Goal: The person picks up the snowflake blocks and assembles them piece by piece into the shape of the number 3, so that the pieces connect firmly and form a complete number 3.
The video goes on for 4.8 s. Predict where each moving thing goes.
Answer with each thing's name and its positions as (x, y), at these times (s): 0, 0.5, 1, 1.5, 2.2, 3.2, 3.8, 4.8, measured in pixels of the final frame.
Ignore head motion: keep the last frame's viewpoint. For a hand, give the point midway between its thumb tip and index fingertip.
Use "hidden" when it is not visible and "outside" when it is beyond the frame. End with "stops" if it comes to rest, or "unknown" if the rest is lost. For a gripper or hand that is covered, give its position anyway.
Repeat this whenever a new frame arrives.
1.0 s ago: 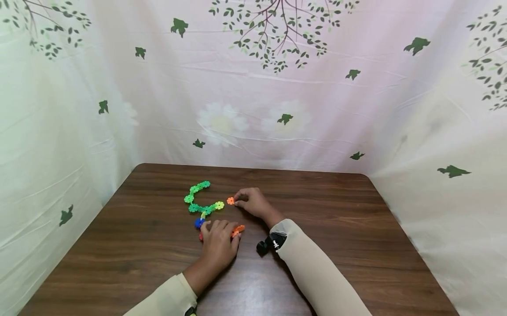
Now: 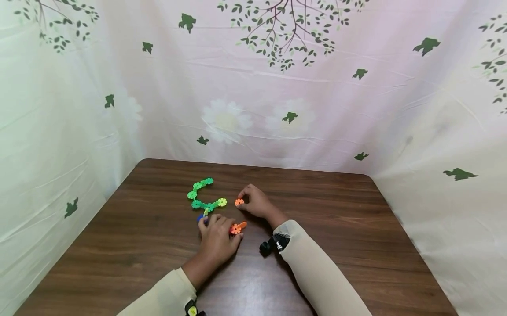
orange snowflake block: (238, 202) (243, 206) (251, 216) (250, 221) stops
right hand: (240, 205) (243, 206) (252, 213) (252, 219) (251, 223) (247, 226) (246, 231) (248, 225)

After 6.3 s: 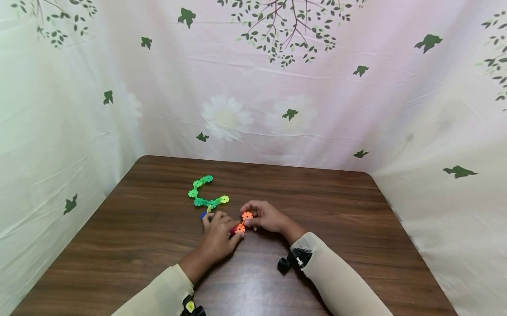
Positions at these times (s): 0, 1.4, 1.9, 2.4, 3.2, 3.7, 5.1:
orange snowflake block: (247, 216) (247, 215) (247, 215) (248, 215) (257, 198) (256, 192) (254, 190)
multicolored snowflake block assembly: (209, 208) (209, 208) (211, 207) (212, 210) (223, 210) (229, 211) (231, 213)
left hand: (245, 231) (203, 198) (207, 205) (208, 206) (216, 213) (224, 218) (225, 209)
right hand: (246, 221) (252, 219) (240, 229) (229, 237) (255, 223) (262, 210) (246, 216)

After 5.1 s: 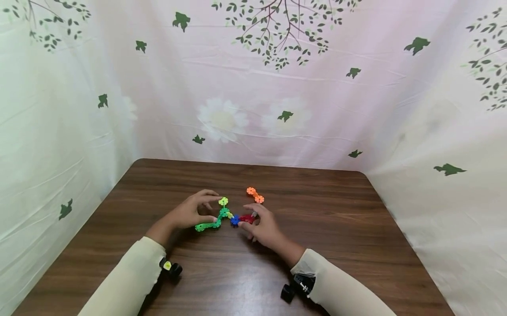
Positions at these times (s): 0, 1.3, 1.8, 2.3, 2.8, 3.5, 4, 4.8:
orange snowflake block: (251, 190) (249, 190) (238, 187) (229, 189) (224, 190) (221, 192) (228, 188) (233, 188)
multicolored snowflake block assembly: (228, 214) (229, 214) (231, 213) (240, 210) (243, 208) (248, 208) (254, 203) (258, 202)
left hand: (222, 210) (226, 204) (224, 205) (227, 210) (229, 215) (236, 213) (243, 208) (247, 205)
right hand: (243, 217) (236, 221) (241, 216) (249, 210) (254, 201) (258, 204) (263, 199) (268, 197)

